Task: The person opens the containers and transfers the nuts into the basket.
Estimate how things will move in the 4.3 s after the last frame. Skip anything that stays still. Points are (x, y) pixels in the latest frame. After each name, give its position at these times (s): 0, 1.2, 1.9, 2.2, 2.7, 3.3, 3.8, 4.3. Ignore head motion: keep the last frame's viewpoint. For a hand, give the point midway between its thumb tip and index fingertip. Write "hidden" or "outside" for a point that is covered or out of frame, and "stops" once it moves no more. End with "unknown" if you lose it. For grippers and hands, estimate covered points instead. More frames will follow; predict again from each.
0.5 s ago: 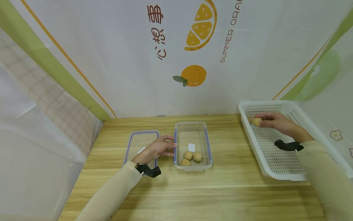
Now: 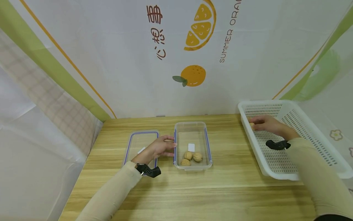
right hand: (248, 124) (247, 125) (254, 114) (250, 114) (238, 114) (218, 117) (203, 119) (193, 123)

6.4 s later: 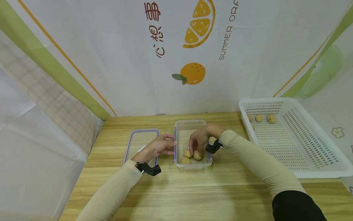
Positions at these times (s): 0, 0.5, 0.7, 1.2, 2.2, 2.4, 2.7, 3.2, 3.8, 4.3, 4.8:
tan walnut: (198, 155) (198, 156) (198, 156) (198, 156) (193, 146) (191, 141) (193, 135) (198, 125) (212, 116) (230, 111) (244, 111)
right hand: (195, 156) (195, 156) (195, 157) (195, 157) (190, 146) (188, 142) (188, 135) (195, 124) (209, 116) (227, 109) (242, 109)

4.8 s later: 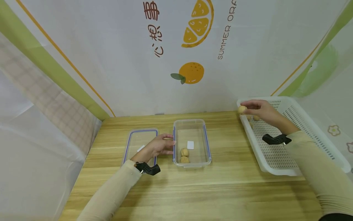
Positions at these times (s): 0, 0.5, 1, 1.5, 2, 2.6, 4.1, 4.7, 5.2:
tan walnut: (242, 110) (250, 112) (257, 116) (258, 121) (258, 125) stops
right hand: (241, 108) (249, 110) (254, 115) (255, 119) (256, 123) (257, 123) (253, 108) unknown

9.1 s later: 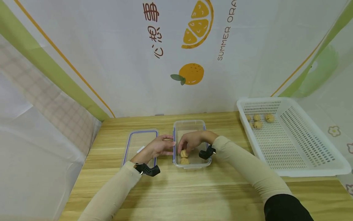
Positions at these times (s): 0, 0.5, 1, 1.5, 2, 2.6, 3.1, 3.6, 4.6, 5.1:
tan walnut: (184, 153) (185, 152) (187, 142) (193, 134) (207, 127) (228, 118) (245, 115) (259, 112) (270, 118) (273, 123)
right hand: (180, 155) (181, 153) (183, 143) (188, 135) (203, 127) (224, 118) (243, 114) (257, 110) (269, 116) (270, 121)

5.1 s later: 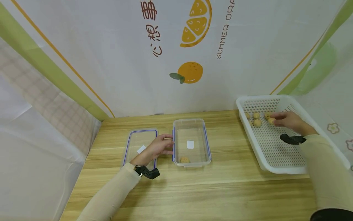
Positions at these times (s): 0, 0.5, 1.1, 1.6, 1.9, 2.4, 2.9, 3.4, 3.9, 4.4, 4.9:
right hand: (269, 119) (268, 121) (268, 123) (270, 120) (270, 114) (265, 108) (250, 108) (234, 112) (219, 116) (205, 122) (194, 130)

